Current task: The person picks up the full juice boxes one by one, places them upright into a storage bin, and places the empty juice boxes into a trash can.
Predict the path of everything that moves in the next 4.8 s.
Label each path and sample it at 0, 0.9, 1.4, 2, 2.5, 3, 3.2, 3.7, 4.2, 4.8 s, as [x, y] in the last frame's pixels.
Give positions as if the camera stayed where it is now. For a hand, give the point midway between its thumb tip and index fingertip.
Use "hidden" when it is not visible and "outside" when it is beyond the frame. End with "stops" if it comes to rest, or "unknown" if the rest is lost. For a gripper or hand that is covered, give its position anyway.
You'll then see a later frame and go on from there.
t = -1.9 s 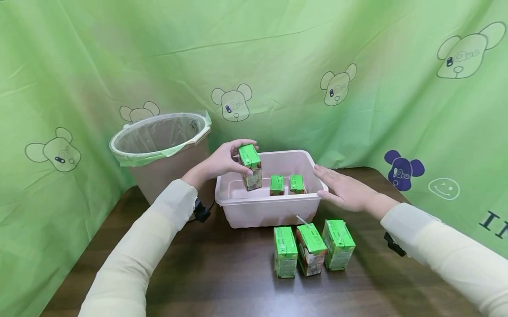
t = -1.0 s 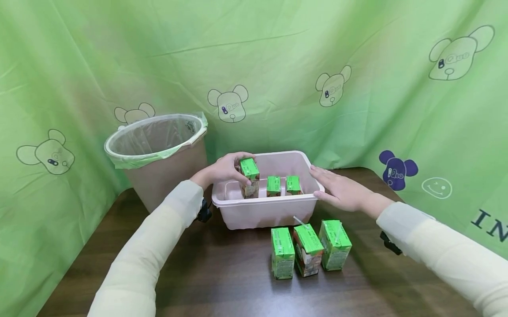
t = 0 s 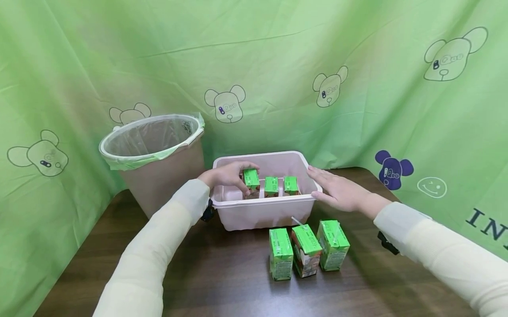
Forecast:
left hand: [268, 180] [269, 185] [269, 187] [266, 186] [266, 185] [266, 181] [266, 178] [264, 171] [253, 165] [235, 165]

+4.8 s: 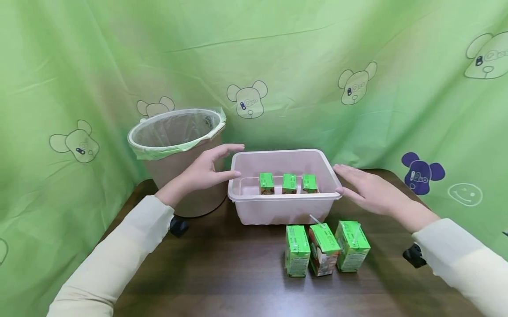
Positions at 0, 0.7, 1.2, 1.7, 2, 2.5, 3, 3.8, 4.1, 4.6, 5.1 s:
green juice box with straw: [352, 246] [352, 246] [352, 246] [352, 246] [352, 246] [352, 246] [352, 246] [352, 246] [353, 244] [355, 235] [356, 214]
left hand: [255, 161] [208, 151] [186, 149] [176, 147] stops
right hand: [349, 178] [364, 180] [373, 190] [379, 205] [374, 219] [365, 231] [360, 235] [356, 235] [358, 234] [362, 225] [366, 205]

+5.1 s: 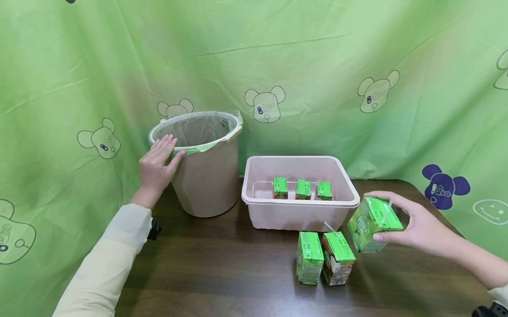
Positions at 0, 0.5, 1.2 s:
green juice box with straw: [373, 225] [358, 197] [309, 155]
right hand: [384, 215] [370, 188] [319, 146]

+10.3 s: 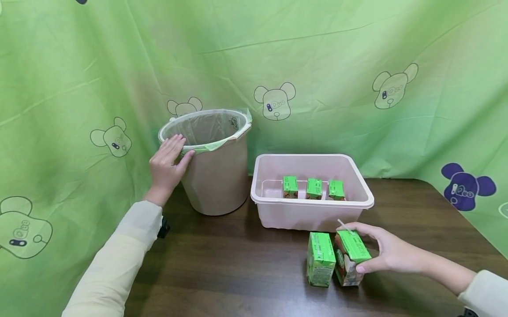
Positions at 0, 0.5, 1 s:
orange juice box with straw: [351, 257] [355, 246] [348, 218]
right hand: [361, 246] [366, 235] [360, 207]

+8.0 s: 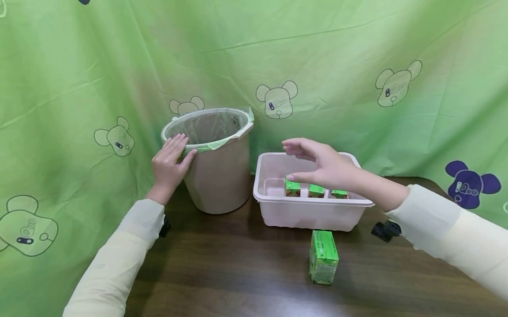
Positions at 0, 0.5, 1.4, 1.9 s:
right hand: [299, 161] [313, 186] [332, 237] [335, 247]

